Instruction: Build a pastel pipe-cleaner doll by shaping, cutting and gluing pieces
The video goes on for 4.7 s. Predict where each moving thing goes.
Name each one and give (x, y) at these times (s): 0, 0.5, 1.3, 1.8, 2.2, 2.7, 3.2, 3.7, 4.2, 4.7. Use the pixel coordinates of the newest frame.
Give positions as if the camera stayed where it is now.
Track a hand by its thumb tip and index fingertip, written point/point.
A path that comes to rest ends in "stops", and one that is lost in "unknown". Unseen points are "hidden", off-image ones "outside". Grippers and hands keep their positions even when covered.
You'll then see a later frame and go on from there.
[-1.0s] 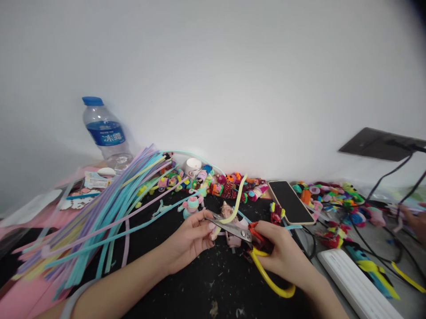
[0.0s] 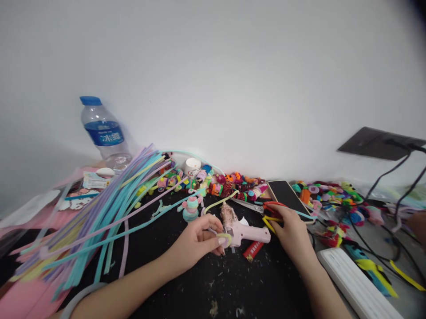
red and yellow scissors: (266, 213) (282, 207) stops
small yellow and pink pipe-cleaner coil: (225, 239) (226, 235) (237, 221) (224, 216) (218, 228) (225, 228) (230, 245) (221, 215) (213, 222) (213, 222)
left hand: (227, 239)/(223, 233) (227, 236)/(224, 229) (218, 223)/(218, 219) (208, 214)/(211, 209) (217, 220)/(213, 233) (220, 228)/(221, 232) (223, 241)/(220, 258) (208, 215)/(207, 229) (188, 204)/(192, 201) (193, 213)/(193, 193)
right hand: (273, 219)/(267, 205) (255, 231)/(250, 225) (240, 223)/(238, 230) (231, 213)/(233, 220) (226, 222)/(222, 228) (233, 224)/(229, 230) (239, 238)/(236, 245) (230, 211)/(228, 217) (232, 203)/(231, 212) (251, 231)/(244, 217)

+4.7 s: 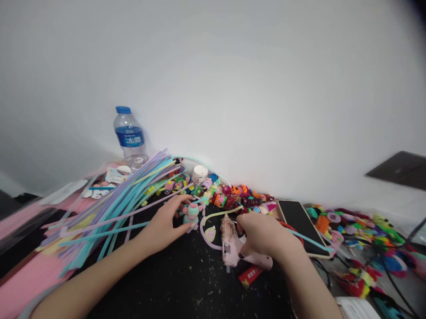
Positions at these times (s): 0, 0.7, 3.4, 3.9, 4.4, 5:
small yellow and pink pipe-cleaner coil: (210, 233) (210, 233) hidden (237, 236) (248, 247) (246, 250)
pink glue gun: (235, 246) (234, 244) (217, 265) stops
red lighter: (250, 276) (250, 276) (263, 239) (272, 238) (271, 249) (271, 252)
teal and pink pipe-cleaner doll: (192, 214) (189, 210) (196, 206) stops
left hand: (191, 220)/(194, 200) (192, 219)/(191, 208) unknown
right hand: (249, 252)/(243, 235) (250, 257)/(239, 233) (279, 244)/(277, 247) (259, 241)/(259, 239) (254, 246)/(252, 255) (253, 249)/(251, 257)

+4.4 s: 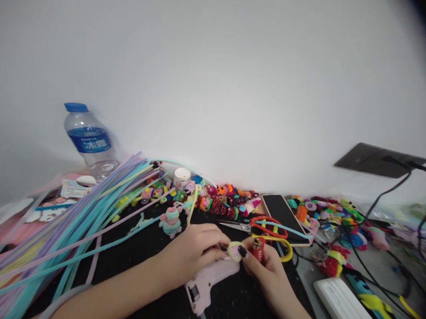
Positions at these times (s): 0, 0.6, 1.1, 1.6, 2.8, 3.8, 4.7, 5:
red and yellow scissors: (258, 230) (258, 230) (258, 230) (257, 230) (261, 230) (249, 256) stops
small yellow and pink pipe-cleaner coil: (235, 251) (234, 254) (230, 238) (213, 209) (204, 198) (218, 225) (216, 226) (215, 227)
red lighter: (258, 250) (258, 254) (257, 245) (227, 240) stops
left hand: (227, 251)/(233, 250) (226, 255)/(225, 262) (225, 239)/(226, 241) (212, 212)/(212, 207) (204, 200)/(207, 199) (213, 226)/(220, 235) (210, 227)/(216, 236) (209, 228)/(215, 238)
right hand: (242, 249)/(239, 257) (240, 252)/(239, 261) (245, 245)/(238, 242) (265, 233)/(260, 219) (262, 238)/(259, 233) (252, 266)/(248, 262) (247, 269)/(261, 270) (245, 270)/(258, 270)

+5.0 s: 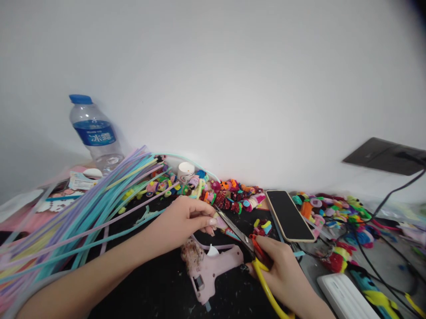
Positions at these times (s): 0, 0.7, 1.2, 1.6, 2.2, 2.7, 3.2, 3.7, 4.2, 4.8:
red and yellow scissors: (254, 252) (263, 244) (243, 248) (265, 251) (286, 222) (280, 223) (274, 227) (266, 232) (231, 253) (230, 254)
small yellow and pink pipe-cleaner coil: (220, 221) (219, 221) (205, 204) (192, 191) (203, 235) (201, 237) (205, 240) (202, 233) (192, 231) (192, 233)
pink glue gun: (208, 269) (208, 269) (208, 268) (228, 254) (254, 217) (245, 211) stops
teal pipe cleaner: (297, 254) (297, 254) (297, 254) (297, 254) (297, 254) (308, 212) (304, 218) (299, 227) stops
left hand: (214, 221)/(220, 232) (215, 223)/(221, 229) (205, 207)/(208, 211) (190, 194)/(192, 191) (202, 239)/(206, 239) (202, 239)/(206, 239) (204, 242)/(207, 243) (200, 236)/(205, 236) (189, 239)/(199, 235) (189, 239)/(197, 239)
right hand: (249, 264)/(262, 264) (256, 252)/(264, 257) (243, 268)/(241, 255) (261, 259)/(265, 256) (279, 228)/(287, 231) (271, 229)/(274, 220) unknown

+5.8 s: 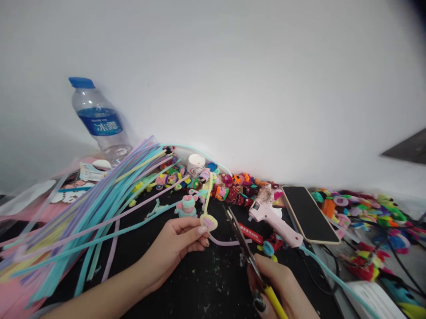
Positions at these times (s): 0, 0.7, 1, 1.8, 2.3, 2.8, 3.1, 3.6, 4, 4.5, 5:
red and yellow scissors: (257, 273) (261, 236) (254, 253) (250, 264) (250, 267) (261, 264) (251, 265) (251, 268) (251, 269) (253, 270) (258, 268)
small yellow and pink pipe-cleaner coil: (208, 222) (217, 234) (218, 240) (213, 236) (212, 237) (213, 239) (213, 238) (213, 242) (213, 242) (213, 243) (216, 248)
red lighter: (249, 233) (241, 210) (239, 213) stops
curved lilac pipe cleaner: (221, 243) (228, 227) (221, 232) stops
left hand: (208, 227)/(212, 230) (216, 238)/(220, 237) (217, 243)/(220, 247) (211, 239)/(216, 242) (211, 240)/(216, 240) (212, 241)/(218, 243) (211, 242)/(215, 246) (212, 245)/(216, 249) (212, 245)/(215, 252) (212, 245)/(214, 253) (216, 250)/(220, 254)
right hand: (247, 290)/(259, 290) (252, 241)/(249, 230) (254, 263)/(256, 259) (254, 282)/(260, 277) (249, 287)/(262, 279) (253, 279)/(258, 267) (255, 288)/(254, 269) (252, 293)/(261, 279) (250, 293)/(262, 282) (251, 295)/(268, 286) (257, 294)/(261, 273)

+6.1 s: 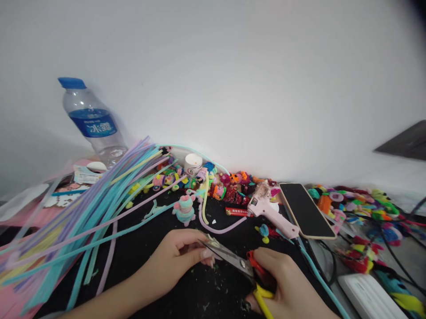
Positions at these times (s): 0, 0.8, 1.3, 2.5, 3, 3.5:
red and yellow scissors: (252, 272) (252, 267) (251, 269) (258, 259) (248, 264) (247, 270)
small yellow and pink pipe-cleaner coil: (212, 245) (215, 251) (216, 250) (208, 234) (206, 235) (209, 242)
left hand: (214, 252)/(215, 262) (212, 252)/(217, 255) (215, 255)/(220, 263) (210, 236)/(208, 236) (209, 238)/(204, 240) (213, 245)/(208, 246)
right hand: (252, 301)/(264, 287) (257, 298)/(259, 276) (255, 301)/(260, 284) (251, 274)/(253, 262) (254, 283)/(253, 275) (252, 292)/(253, 284)

